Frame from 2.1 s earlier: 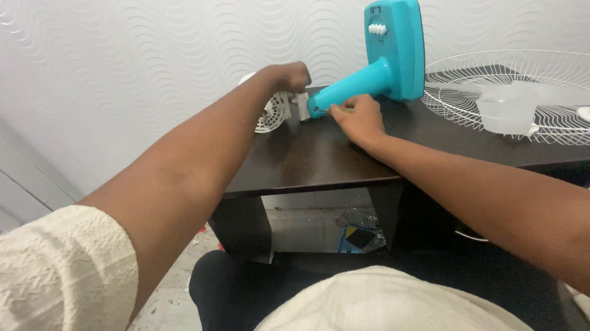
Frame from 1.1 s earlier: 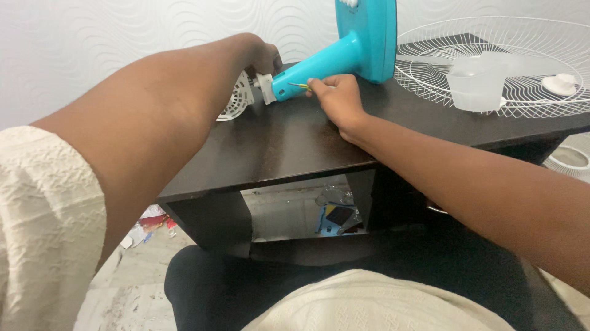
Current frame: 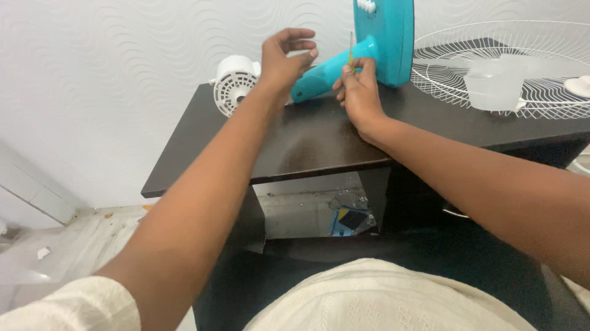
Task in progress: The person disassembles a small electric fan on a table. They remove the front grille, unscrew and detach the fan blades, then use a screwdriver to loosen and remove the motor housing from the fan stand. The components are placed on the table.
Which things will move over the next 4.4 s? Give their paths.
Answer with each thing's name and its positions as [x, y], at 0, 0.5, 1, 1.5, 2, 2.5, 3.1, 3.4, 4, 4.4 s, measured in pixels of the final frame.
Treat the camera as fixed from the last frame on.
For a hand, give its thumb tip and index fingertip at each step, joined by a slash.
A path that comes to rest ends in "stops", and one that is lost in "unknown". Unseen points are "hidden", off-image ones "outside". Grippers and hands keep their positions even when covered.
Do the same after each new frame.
yellow-handled screwdriver: [351, 60] [376, 71] [452, 26] [423, 66] [423, 65] [398, 62] [329, 109] [328, 107] [331, 104] [332, 104]
left hand: [312, 56]/[309, 37] [360, 78]/[345, 54] [380, 107]/[376, 86] [382, 114]/[381, 95] [381, 113]/[380, 94] [293, 94]/[287, 68] [311, 88]/[295, 77] [305, 77]/[300, 77] [300, 78]/[301, 79] [297, 84]/[301, 79]
right hand: [342, 70]/[345, 67] [364, 83]/[369, 71] [444, 52]/[444, 44] [428, 83]/[430, 75] [428, 80]/[430, 74] [398, 51]/[404, 63] [332, 109]/[332, 106] [333, 108]/[332, 106] [336, 105]/[333, 105] [337, 103]/[334, 104]

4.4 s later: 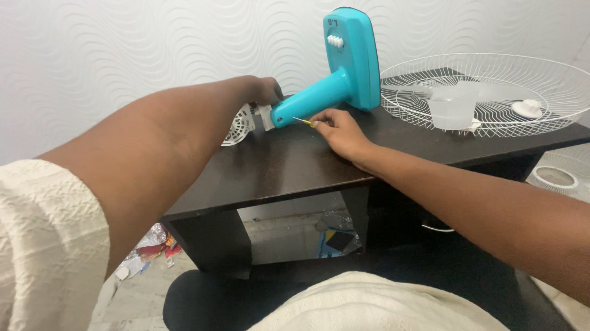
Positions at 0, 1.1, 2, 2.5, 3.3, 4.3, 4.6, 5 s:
yellow-handled screwdriver: [311, 123] [312, 122] [310, 121] [304, 71] [274, 77] [282, 75] stops
left hand: [277, 105]/[281, 101] [290, 82]/[285, 95] [292, 89]/[275, 100] [289, 96]/[274, 100] [274, 100]/[266, 91] [262, 102]/[275, 91] stops
right hand: [315, 123]/[312, 124] [316, 122]/[313, 122] [316, 122]/[312, 122] [296, 76]/[309, 75] [279, 91]/[274, 95] [291, 92]/[280, 97] stops

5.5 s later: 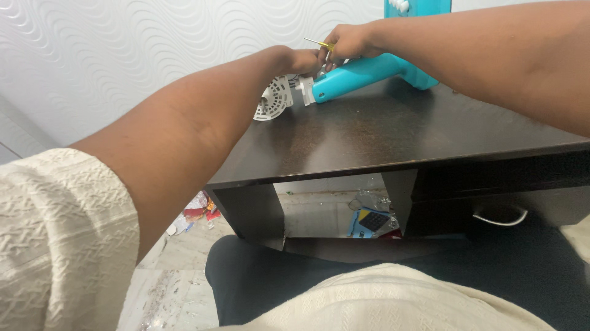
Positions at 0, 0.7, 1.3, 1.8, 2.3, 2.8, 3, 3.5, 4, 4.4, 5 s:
yellow-handled screwdriver: [326, 46] [327, 44] [327, 44] [325, 49] [324, 47] [323, 47] [323, 46] [323, 49] [321, 50] [323, 49] [324, 58]
left hand: [307, 76]/[321, 67] [316, 80]/[319, 74] [313, 78]/[316, 63] [320, 60]/[321, 67] [318, 71]/[322, 52] [315, 74]/[326, 58] [313, 73]/[325, 61] [312, 73]/[321, 62] [309, 76]/[323, 59] [320, 76]/[323, 73] [316, 78]/[320, 76]

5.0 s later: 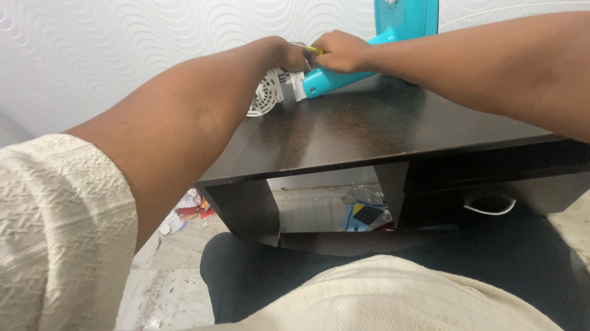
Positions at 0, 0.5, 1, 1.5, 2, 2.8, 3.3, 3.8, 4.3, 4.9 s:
left hand: [307, 71]/[312, 68] [306, 64]/[316, 58] [309, 67]/[317, 52] [305, 69]/[309, 72] [305, 68]/[306, 66] [313, 67]/[310, 72] [314, 62]/[311, 69] [310, 63]/[309, 69] stops
right hand: [319, 61]/[318, 62] [323, 59]/[327, 59] [321, 56]/[327, 56] [316, 65]/[322, 60] [324, 65]/[326, 64] [327, 64]/[331, 64] [323, 63]/[328, 63] [325, 63]/[329, 62] stops

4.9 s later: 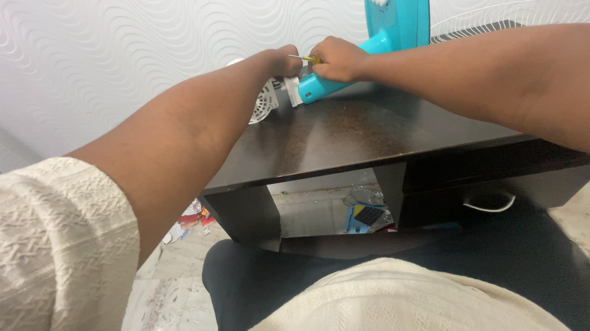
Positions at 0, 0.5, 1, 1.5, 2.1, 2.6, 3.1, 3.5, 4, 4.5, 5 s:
yellow-handled screwdriver: [312, 60] [312, 61] [311, 62] [308, 60] [339, 32] [475, 28] [569, 62] outside [331, 98] stops
small white plastic knob: hidden hidden hidden [303, 61] [328, 46] [452, 50] [552, 89] [559, 91] stops
left hand: [298, 70]/[298, 76] [300, 76]/[298, 80] [303, 81]/[306, 76] [301, 63]/[300, 57] [324, 55]/[316, 28] [370, 80]/[366, 63] [326, 90]/[328, 66] [270, 80]/[251, 54] [304, 90]/[298, 74] [318, 84]/[301, 86] [319, 82]/[304, 85]
right hand: [319, 69]/[324, 68] [318, 70]/[325, 70] [318, 71]/[323, 71] [315, 69]/[319, 69] [326, 55]/[324, 42] [457, 60]/[459, 42] [566, 90]/[572, 80] outside/[516, 4] [332, 102]/[329, 96] [332, 98]/[332, 98] [328, 98]/[327, 92]

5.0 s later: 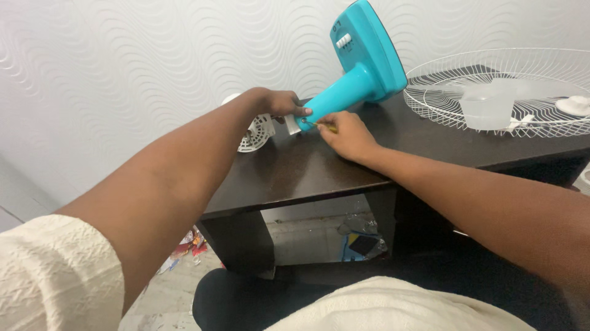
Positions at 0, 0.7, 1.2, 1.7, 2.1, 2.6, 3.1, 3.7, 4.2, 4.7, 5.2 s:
yellow-handled screwdriver: [324, 126] [326, 127] [326, 126] [326, 130] [324, 132] [324, 133] [330, 127] [311, 112] [307, 104] [306, 106] [305, 114]
teal fan stand: [358, 81] [357, 83] [357, 87] [359, 92] [360, 92] [355, 92] [342, 87] [331, 75] stops
left hand: [312, 113]/[298, 116] [316, 117]/[302, 119] [316, 117]/[303, 118] [319, 122]/[298, 126] [320, 122]/[298, 129] [323, 122]/[304, 128] [324, 121]/[310, 128] [323, 133]/[304, 132] [321, 130]/[300, 127] [327, 111]/[301, 125] [325, 114]/[300, 125]
right hand: [320, 128]/[319, 123] [319, 129]/[323, 124] [318, 126]/[321, 123] [317, 130]/[327, 130] [318, 135]/[323, 128] [316, 136]/[319, 130] [317, 129]/[323, 124] [312, 123]/[306, 117] [310, 115]/[302, 109] [307, 109]/[309, 104] [304, 111]/[313, 104]

